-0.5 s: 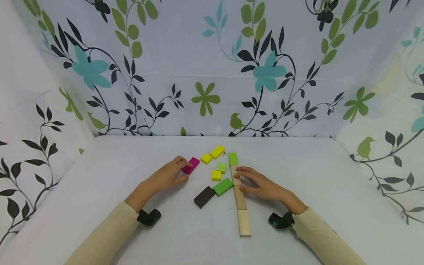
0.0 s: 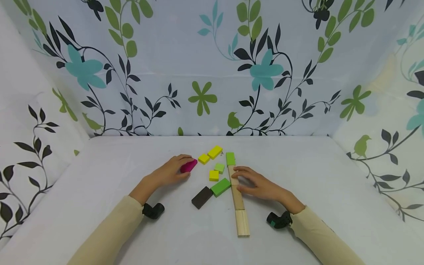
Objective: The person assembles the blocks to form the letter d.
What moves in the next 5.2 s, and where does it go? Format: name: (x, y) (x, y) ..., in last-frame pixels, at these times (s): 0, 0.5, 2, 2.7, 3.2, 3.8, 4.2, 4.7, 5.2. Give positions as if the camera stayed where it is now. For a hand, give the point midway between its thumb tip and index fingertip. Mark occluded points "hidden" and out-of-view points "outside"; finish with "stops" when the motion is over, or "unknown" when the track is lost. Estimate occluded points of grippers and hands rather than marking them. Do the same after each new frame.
magenta rectangular block: (189, 166) (186, 172) (179, 203) (183, 216) (188, 220) stops
left hand: (188, 167) (185, 173) (177, 206) (180, 219) (185, 222) (187, 221) (188, 221) (189, 222) (182, 208)

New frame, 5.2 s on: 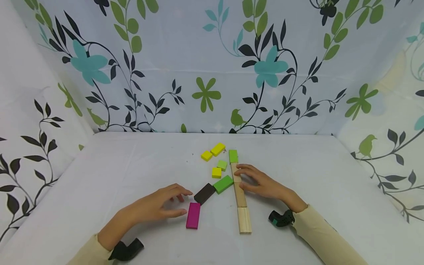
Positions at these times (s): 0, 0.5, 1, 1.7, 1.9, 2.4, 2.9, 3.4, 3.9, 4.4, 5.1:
left hand: (185, 204) (183, 192) (189, 174) (198, 161) (202, 158) (209, 155) stops

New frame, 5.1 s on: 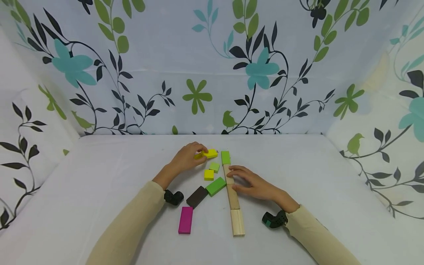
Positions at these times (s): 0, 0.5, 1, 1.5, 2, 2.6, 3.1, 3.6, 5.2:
long yellow rectangular block: (210, 154) (205, 158) (202, 165) (198, 169) (196, 174) (195, 175) (191, 178) (185, 181) (173, 194)
left hand: (203, 155) (199, 157) (196, 165) (190, 173) (191, 175) (192, 176) (188, 180) (184, 183) (172, 196)

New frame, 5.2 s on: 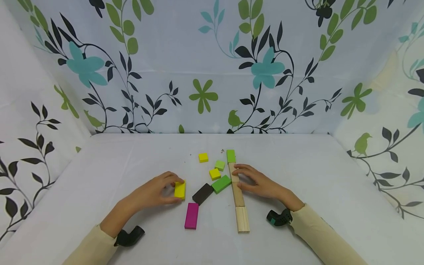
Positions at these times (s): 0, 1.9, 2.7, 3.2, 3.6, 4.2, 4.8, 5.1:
long yellow rectangular block: (180, 190) (199, 221) (206, 244) (206, 245) (207, 242) (205, 240) (204, 236) (204, 235)
left hand: (179, 192) (198, 224) (206, 246) (204, 245) (204, 243) (202, 238) (202, 234) (202, 234)

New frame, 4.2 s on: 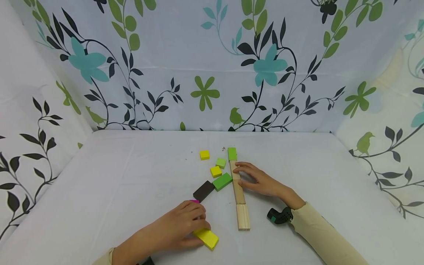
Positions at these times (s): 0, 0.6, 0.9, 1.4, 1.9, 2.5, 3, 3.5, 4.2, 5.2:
left hand: (203, 235) (202, 232) (202, 232) (204, 229) (202, 231) (202, 215) (194, 186) (196, 172) (202, 160) (200, 158)

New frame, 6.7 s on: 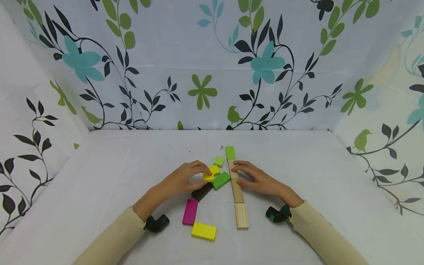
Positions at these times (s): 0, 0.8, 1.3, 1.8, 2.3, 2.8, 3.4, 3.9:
small yellow square block: (208, 177) (219, 200) (223, 217) (226, 229) (224, 233) stops
left hand: (205, 179) (214, 205) (219, 221) (220, 233) (217, 237) (217, 237) (216, 220) (211, 194)

